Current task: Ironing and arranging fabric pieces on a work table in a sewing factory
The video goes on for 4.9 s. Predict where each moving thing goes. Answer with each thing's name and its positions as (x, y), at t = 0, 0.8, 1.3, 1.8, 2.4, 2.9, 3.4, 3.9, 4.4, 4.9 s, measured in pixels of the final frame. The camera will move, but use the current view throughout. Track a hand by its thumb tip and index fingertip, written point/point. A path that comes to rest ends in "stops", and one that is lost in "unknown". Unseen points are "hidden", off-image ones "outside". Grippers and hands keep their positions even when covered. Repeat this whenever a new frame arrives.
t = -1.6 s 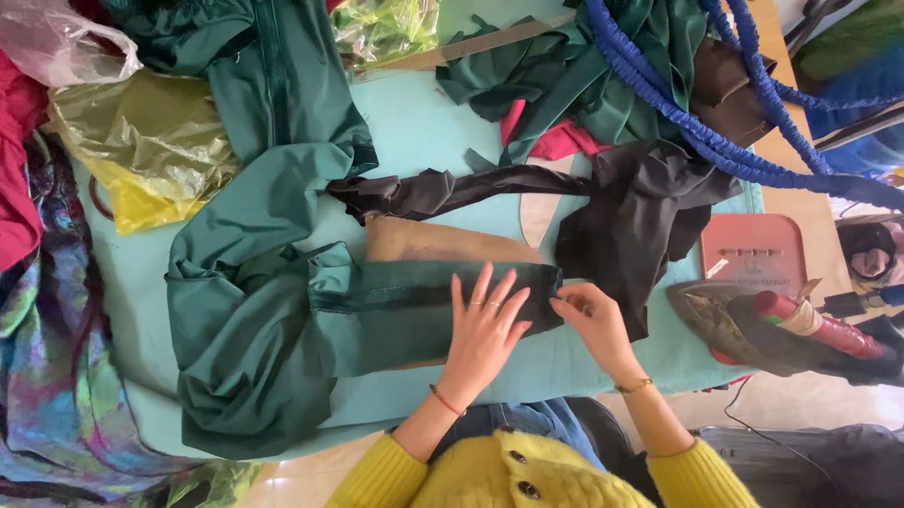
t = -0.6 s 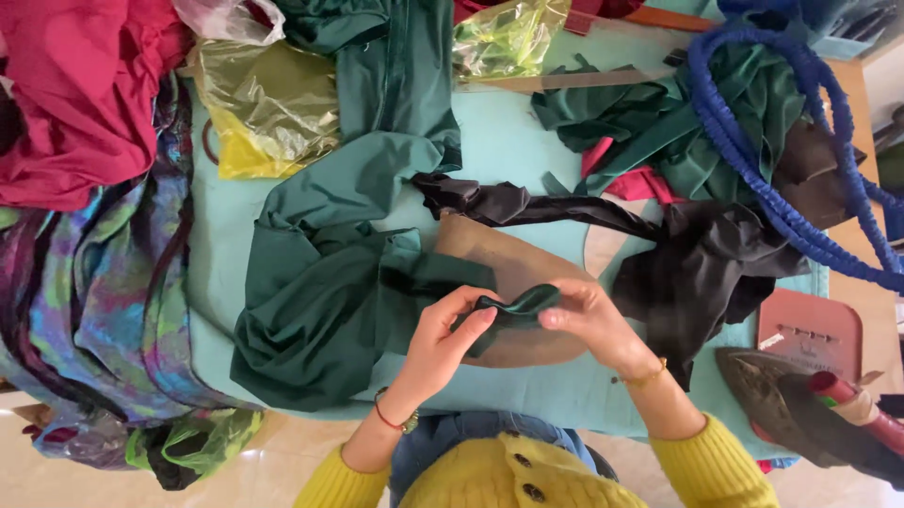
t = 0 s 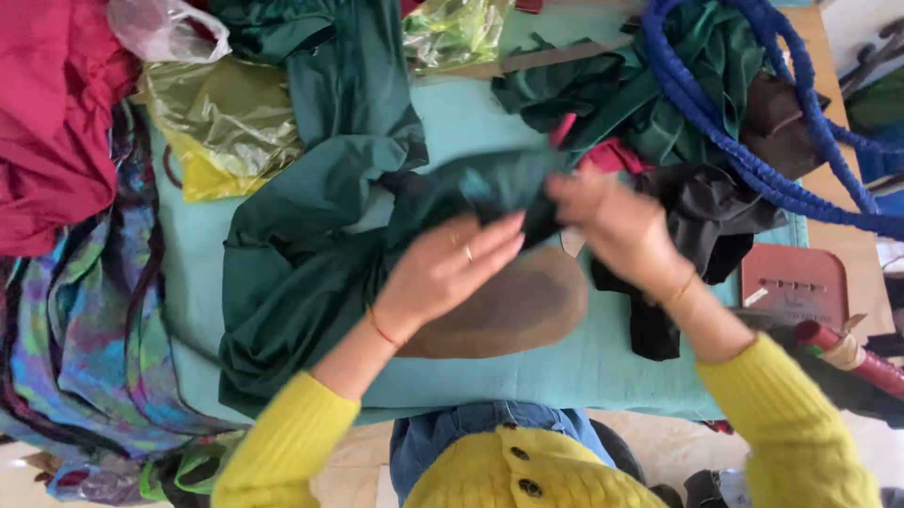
black velvet pressing cloth: (685, 226) (685, 226) (685, 226) (687, 239) (742, 282) (716, 251) (699, 195) (573, 260) (553, 257) (553, 257)
steam iron with red handle and blue hose: (840, 370) (840, 370) (840, 370) (840, 370) (840, 370) (840, 370) (840, 370) (840, 370) (840, 370) (745, 365)
left hand: (505, 254)/(527, 242) (522, 344)/(532, 308) (520, 344)/(524, 312) (549, 301)/(562, 277) (757, 263)/(774, 242) (669, 200)/(656, 197) (628, 150)/(613, 153) (529, 370)/(520, 350) (541, 357)/(546, 304) (521, 351)/(514, 312)
right hand: (580, 206)/(561, 204) (591, 326)/(593, 289) (745, 322)/(764, 312) (654, 308)/(669, 303) (778, 259)/(765, 247) (793, 205)/(797, 190) (779, 135)/(804, 129) (605, 347)/(603, 316) (737, 333)/(777, 293) (734, 354)/(750, 322)

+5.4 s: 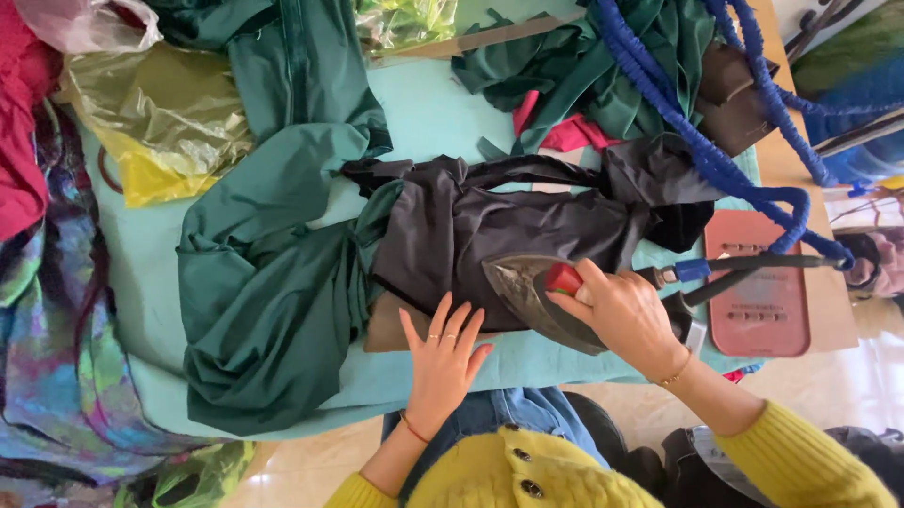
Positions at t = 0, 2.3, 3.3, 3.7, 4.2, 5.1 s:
black velvet pressing cloth: (516, 233) (516, 233) (517, 248) (581, 230) (615, 200) (636, 187)
steam iron with red handle and blue hose: (579, 303) (589, 333) (773, 313) stops
left hand: (492, 341)/(482, 313) outside/(765, 504) (426, 298)/(421, 304) (557, 286)/(553, 288) (504, 298)/(496, 291) (470, 248)/(469, 243)
right hand: (555, 300)/(584, 288) (563, 328)/(598, 321) (750, 279)/(780, 244) (593, 253)/(581, 225) (584, 269)/(586, 248) (525, 278)/(530, 273)

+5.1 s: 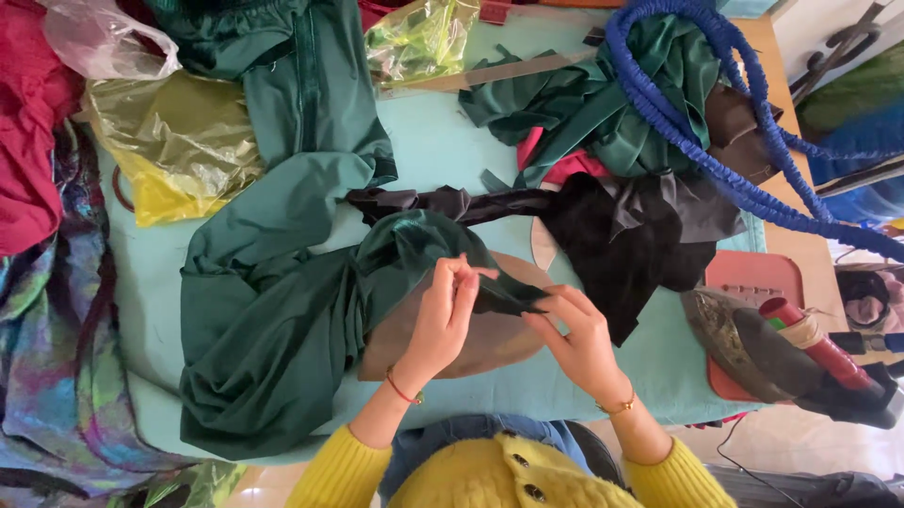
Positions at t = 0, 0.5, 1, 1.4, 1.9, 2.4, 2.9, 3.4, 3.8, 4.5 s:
black velvet pressing cloth: (621, 237) (621, 237) (621, 237) (621, 237) (621, 237) (621, 237) (637, 238) (639, 242) (673, 257) (606, 253)
left hand: (474, 284)/(472, 280) (516, 314)/(516, 301) (502, 301)/(509, 287) (526, 292)/(539, 283) (513, 353)/(526, 316) (546, 349)/(551, 296) (531, 367)/(537, 311) (539, 355)/(540, 319) (622, 312)/(676, 265) (586, 272)/(581, 258)
right hand: (527, 316)/(532, 311) (539, 314)/(544, 308) (543, 299)/(544, 281) (581, 258)/(570, 251) (544, 337)/(543, 298) (607, 298)/(636, 269) (626, 307)/(647, 304) (638, 298)/(644, 298) (632, 311)/(635, 296) (650, 289)/(654, 284)

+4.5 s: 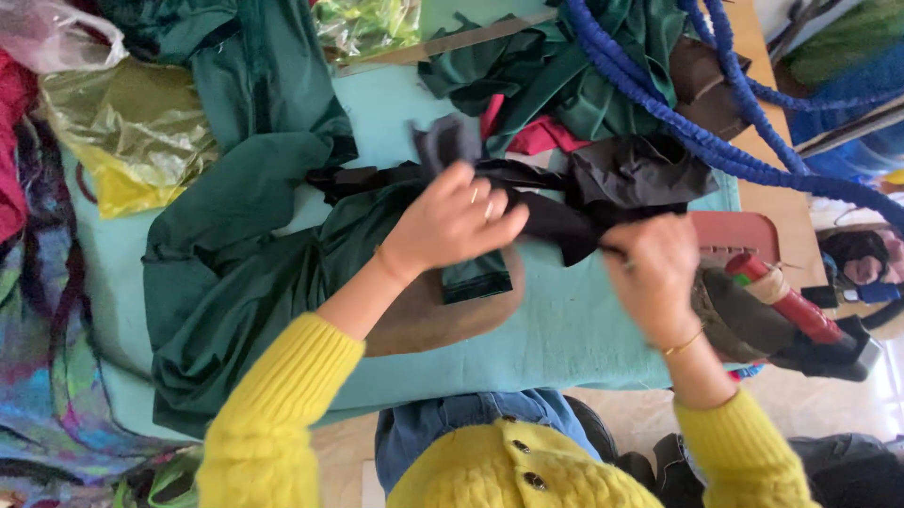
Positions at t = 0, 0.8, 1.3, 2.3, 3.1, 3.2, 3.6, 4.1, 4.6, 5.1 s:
dark green long-sleeved top: (266, 282) (266, 282) (266, 282) (266, 282) (266, 282) (266, 282) (266, 282) (261, 276) (246, 288) (216, 307)
black velvet pressing cloth: (558, 212) (479, 240) (479, 240) (479, 240) (482, 240) (497, 228) (581, 177) (553, 173) stops
steam iron with red handle and blue hose: (763, 313) (763, 313) (651, 343) (523, 349) (673, 353) (705, 334) (755, 299) (697, 294) stops
left hand: (521, 227)/(517, 213) (492, 334)/(497, 279) (460, 331)/(460, 293) (407, 304)/(421, 293) (431, 261)/(440, 266) (466, 231)/(474, 234) (516, 206)/(528, 185) (469, 266)/(464, 271) (416, 343)/(416, 292) (355, 366)/(336, 314)
right hand: (604, 246)/(604, 239) (704, 284)/(744, 239) (626, 321)/(648, 304) (501, 327)/(530, 322) (660, 315)/(688, 317) (698, 297)/(724, 301) (757, 253)/(779, 262) (520, 289)/(519, 275) (458, 315)/(457, 311) (433, 334)/(422, 296)

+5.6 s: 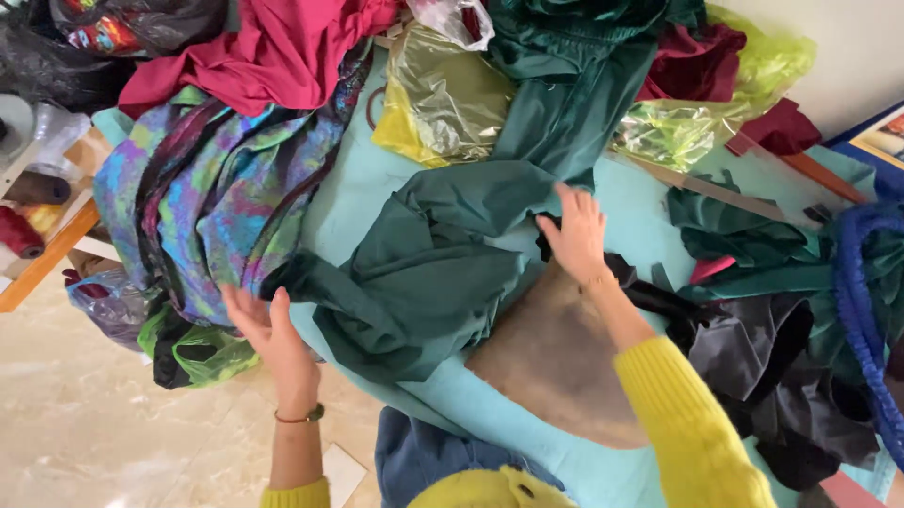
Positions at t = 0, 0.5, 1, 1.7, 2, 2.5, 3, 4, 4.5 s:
dark green long-sleeved top: (431, 268) (453, 273) (471, 268) (489, 261) (484, 264) (487, 248) (454, 258) (476, 265) (488, 260)
left hand: (288, 296)/(233, 288) (410, 320)/(412, 290) (325, 146)/(324, 109) (528, 314)/(523, 288) (531, 341)/(536, 324) (493, 293)/(494, 289) (488, 244)/(482, 240) (503, 290)/(512, 275) (506, 268)/(508, 272)
right hand: (542, 220)/(557, 189) (729, 192)/(720, 196) (829, 486)/(844, 429) (738, 432)/(720, 446) (762, 448)/(762, 452) (789, 469)/(800, 474) (727, 453)/(738, 443) (689, 438)/(694, 448) (693, 426)/(685, 413)

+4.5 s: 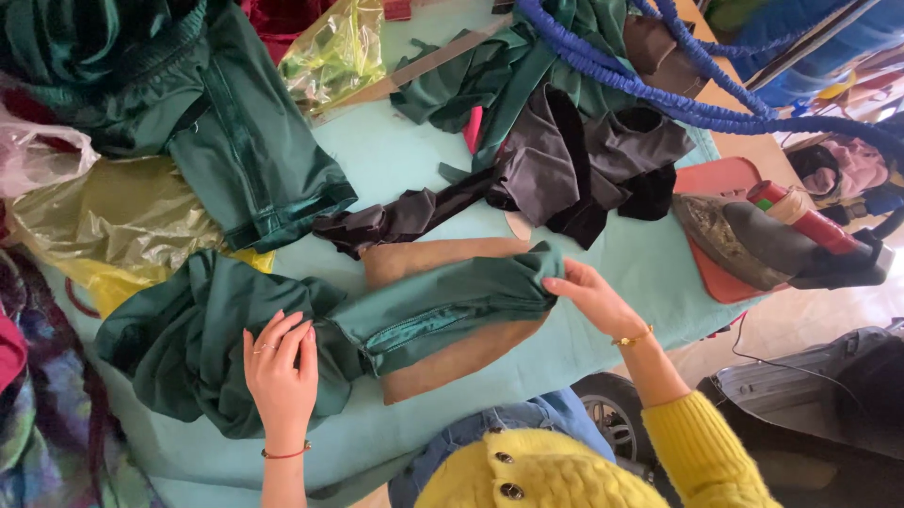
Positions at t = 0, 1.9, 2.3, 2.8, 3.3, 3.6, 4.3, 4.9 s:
dark green long-sleeved top: (297, 332) (342, 408) outside (349, 337) (342, 335) (346, 337) (345, 330) (361, 321)
left hand: (305, 332)/(312, 331) outside outside (389, 222)/(369, 232) (473, 342)/(459, 323) (474, 357)/(442, 321) (469, 313)/(447, 280) (496, 324)/(466, 269)

